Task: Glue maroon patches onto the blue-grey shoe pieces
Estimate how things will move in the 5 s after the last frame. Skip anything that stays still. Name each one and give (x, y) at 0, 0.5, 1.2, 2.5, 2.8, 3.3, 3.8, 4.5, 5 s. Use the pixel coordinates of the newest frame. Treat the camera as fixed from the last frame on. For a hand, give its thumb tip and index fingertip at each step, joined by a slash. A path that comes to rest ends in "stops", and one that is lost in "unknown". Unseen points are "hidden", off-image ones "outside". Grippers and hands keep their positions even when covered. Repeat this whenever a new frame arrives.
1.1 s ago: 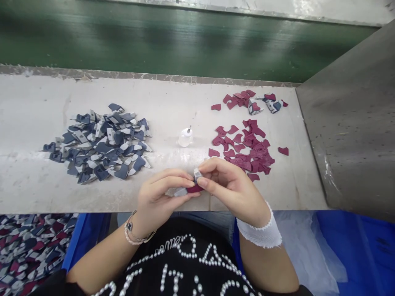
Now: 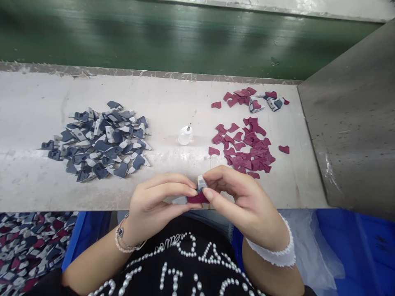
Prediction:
blue-grey shoe piece with maroon patch: (196, 194) (197, 198) (201, 197) (202, 201) (202, 201) (201, 196) (201, 201) (199, 187) (194, 195)
left hand: (195, 205)/(197, 195) (196, 211)/(197, 198) (198, 210)/(198, 197) (196, 213)/(198, 202) (197, 213)/(200, 201) (196, 208)/(199, 196) (197, 212)/(201, 200) (194, 196)/(191, 181) (196, 200)/(191, 193)
right hand: (204, 190)/(201, 190) (207, 196)/(202, 189) (209, 197)/(203, 193) (210, 199)/(203, 195) (210, 198)/(205, 198) (211, 196)/(205, 197) (211, 201)/(206, 200) (209, 196)/(197, 173) (215, 201)/(189, 182)

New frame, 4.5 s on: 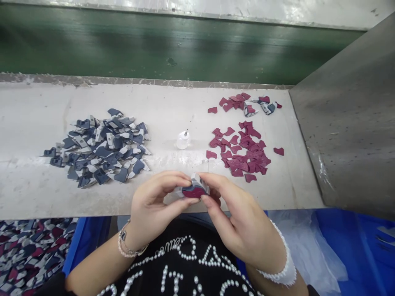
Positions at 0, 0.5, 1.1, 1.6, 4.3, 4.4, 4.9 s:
blue-grey shoe piece with maroon patch: (193, 189) (191, 194) (189, 190) (192, 189) (166, 96) stops
clear plastic glue bottle: (183, 141) (183, 141) (183, 141) (183, 141) (253, 139) (243, 134) (206, 136)
blue-grey shoe piece: hidden hidden hidden hidden (180, 146) (184, 156) (181, 160)
left hand: (192, 198)/(189, 184) (194, 202)/(189, 196) (195, 200)/(188, 194) (193, 189)/(193, 193) (189, 159)/(181, 141) (190, 165)/(182, 149) (187, 171)/(182, 154)
right hand: (205, 199)/(194, 177) (212, 202)/(186, 185) (208, 198)/(186, 185) (199, 181)/(188, 180) (253, 145)/(224, 137) (235, 148)/(220, 139) (191, 165)/(202, 154)

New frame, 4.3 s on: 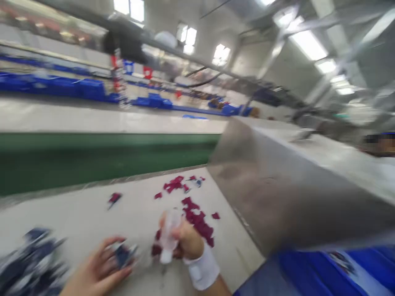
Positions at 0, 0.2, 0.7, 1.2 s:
clear plastic glue bottle: (170, 234) (168, 236) (149, 256) (146, 252)
blue-grey shoe piece: (124, 255) (129, 266) (125, 275) (127, 280)
left hand: (133, 269)/(127, 246) (135, 277)/(127, 258) (132, 290)/(127, 265) (137, 293)/(127, 270)
right hand: (170, 240)/(162, 231) (163, 244)/(159, 234) (131, 280)/(143, 259) (133, 270)/(144, 273)

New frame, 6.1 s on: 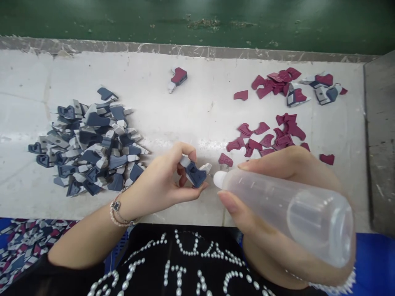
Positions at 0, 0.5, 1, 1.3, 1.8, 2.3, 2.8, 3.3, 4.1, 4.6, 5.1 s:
clear plastic glue bottle: hidden hidden hidden (309, 169) (179, 154) (172, 162) stops
blue-grey shoe piece: (195, 173) (195, 173) (193, 172) (181, 191) (176, 220) (181, 208) (196, 208) (197, 207) (200, 224) (199, 234) (199, 242)
maroon patch: (225, 160) (225, 160) (225, 160) (225, 160) (224, 159) (223, 159) (204, 221) (200, 206) (201, 226) (199, 238) (197, 248)
left hand: (203, 186)/(195, 164) (204, 186)/(197, 165) (204, 187)/(193, 165) (199, 226)/(181, 185) (186, 239)/(170, 215) (191, 218)/(180, 203) (200, 205)/(189, 205) (205, 209)/(193, 207) (206, 232)/(193, 234) (209, 246)/(191, 249) (206, 253)/(195, 255)

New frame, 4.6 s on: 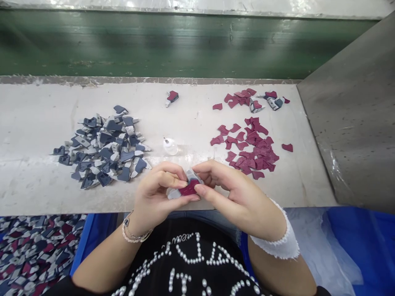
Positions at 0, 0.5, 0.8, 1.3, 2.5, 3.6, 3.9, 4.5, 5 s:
blue-grey shoe piece: (189, 183) (189, 187) (185, 185) (189, 191) (190, 187) (196, 189) (197, 188) (183, 116) (172, 107)
maroon patch: (189, 188) (187, 193) (185, 189) (188, 197) hidden (197, 185) (198, 187) (183, 113) (173, 106)
left hand: (197, 199)/(184, 191) (195, 201)/(185, 191) (195, 201)/(180, 189) (197, 207)/(184, 195) (199, 198)/(199, 193) (193, 185)/(204, 195) (199, 188)/(204, 200) (162, 173)/(158, 179) (143, 183)/(122, 202)
right hand: (197, 185)/(190, 176) (194, 184)/(192, 193) (194, 186)/(195, 194) (197, 193)/(192, 197) (206, 193)/(181, 183) (198, 172)/(191, 176) (196, 181)/(193, 178) (191, 115)/(189, 110) (169, 154)/(165, 144)

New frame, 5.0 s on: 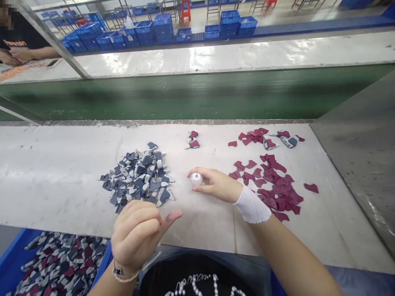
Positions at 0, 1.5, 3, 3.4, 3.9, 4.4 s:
clear plastic glue bottle: (196, 180) (268, 225) (271, 262) (269, 260) (266, 263) (269, 255)
blue-grey shoe piece: hidden (206, 211) (213, 225) (213, 226) (213, 224) (215, 222)
left hand: (172, 215)/(158, 233) (207, 217)/(213, 190) (223, 235)/(215, 215) (225, 237)/(214, 216) (223, 238)/(215, 214) (225, 238)/(217, 213)
right hand: (192, 188)/(188, 178) (247, 240)/(248, 212) (234, 248)/(247, 232) (229, 249)/(246, 232) (224, 249)/(247, 251) (226, 249)/(246, 241)

